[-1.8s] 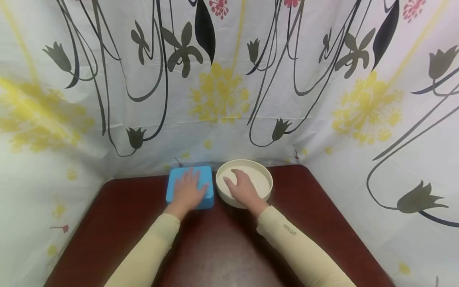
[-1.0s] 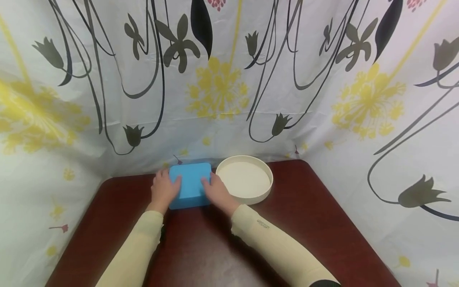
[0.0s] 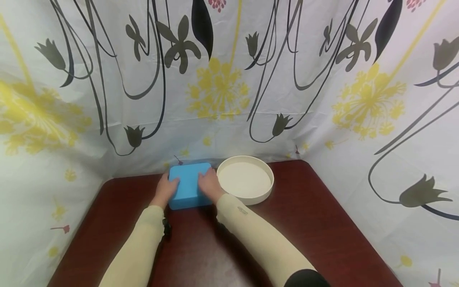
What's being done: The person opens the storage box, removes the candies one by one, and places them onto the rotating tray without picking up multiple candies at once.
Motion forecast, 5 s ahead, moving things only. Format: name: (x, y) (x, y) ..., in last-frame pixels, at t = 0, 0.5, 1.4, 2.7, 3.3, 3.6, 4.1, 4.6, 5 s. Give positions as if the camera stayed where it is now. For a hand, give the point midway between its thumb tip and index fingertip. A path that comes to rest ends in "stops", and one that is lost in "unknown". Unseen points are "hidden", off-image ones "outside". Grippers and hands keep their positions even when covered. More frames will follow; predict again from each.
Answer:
blue square storage box base: (191, 202) (191, 201) (191, 215) (207, 245) (208, 250) stops
blue square lid: (190, 181) (190, 181) (190, 192) (206, 218) (207, 222) stops
left hand: (176, 175) (176, 176) (174, 188) (187, 210) stops
right hand: (210, 170) (211, 174) (215, 183) (235, 210) (234, 213) (234, 213) (223, 203) (188, 197) (185, 200)

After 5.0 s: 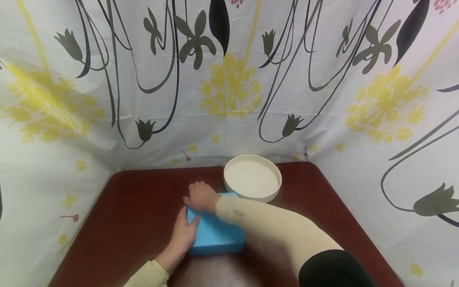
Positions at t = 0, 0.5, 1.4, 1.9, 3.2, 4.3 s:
right hand: (193, 197) (193, 196) (194, 196) (191, 194) (193, 195) (199, 188)

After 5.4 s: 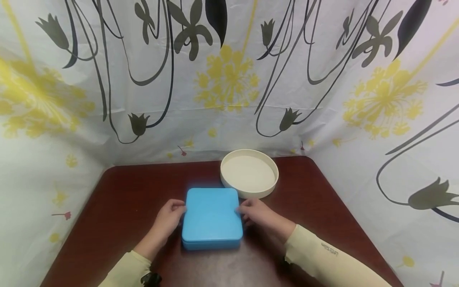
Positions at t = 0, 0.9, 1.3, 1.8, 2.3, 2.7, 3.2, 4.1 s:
blue square lid: (212, 214) (213, 213) (214, 213) (214, 211) (213, 210) (200, 208) (174, 206) (148, 204)
left hand: (189, 204) (189, 209) (189, 208) (190, 206) (189, 204) (176, 201) (151, 199) (123, 194)
right hand: (242, 210) (239, 207) (239, 207) (239, 204) (239, 203) (229, 200) (206, 200) (180, 197)

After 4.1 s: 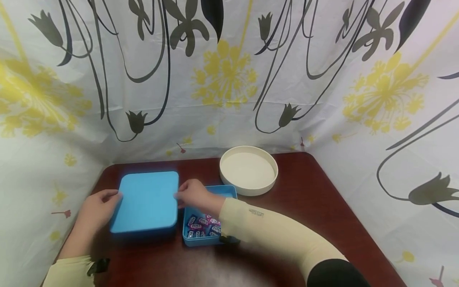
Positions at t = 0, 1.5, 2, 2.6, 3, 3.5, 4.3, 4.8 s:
blue square lid: (146, 202) (143, 221) stops
left hand: (122, 192) (129, 214) (132, 218) (133, 212) (171, 193) (191, 193) (205, 182) (207, 185)
right hand: (179, 194) (157, 220) unknown

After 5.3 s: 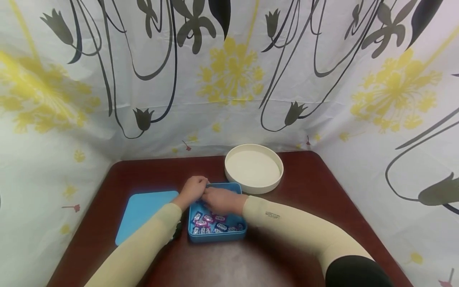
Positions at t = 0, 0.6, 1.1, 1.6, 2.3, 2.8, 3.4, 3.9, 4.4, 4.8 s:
pink wrapped candy: hidden hidden hidden (206, 204) (212, 202) (220, 197) (234, 178) (247, 167) (250, 160) (252, 158)
right hand: (206, 203) (204, 202) (204, 205) (207, 208) (216, 202) (223, 198) (238, 179) (252, 169) (256, 163) (257, 160)

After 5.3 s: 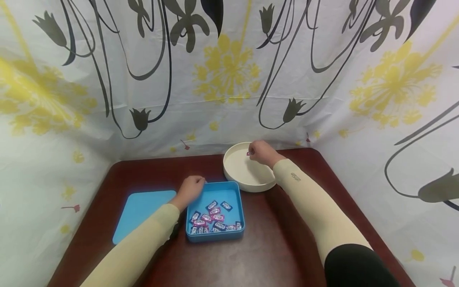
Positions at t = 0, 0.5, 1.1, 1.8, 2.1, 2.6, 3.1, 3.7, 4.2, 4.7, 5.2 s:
pink wrapped candy: (249, 154) (249, 154) (253, 162) (253, 161) (253, 161) hidden hidden (255, 162) stops
right hand: (255, 156) (255, 156) (259, 163) (259, 163) (259, 162) (254, 162) (242, 170) (228, 198) (226, 206) stops

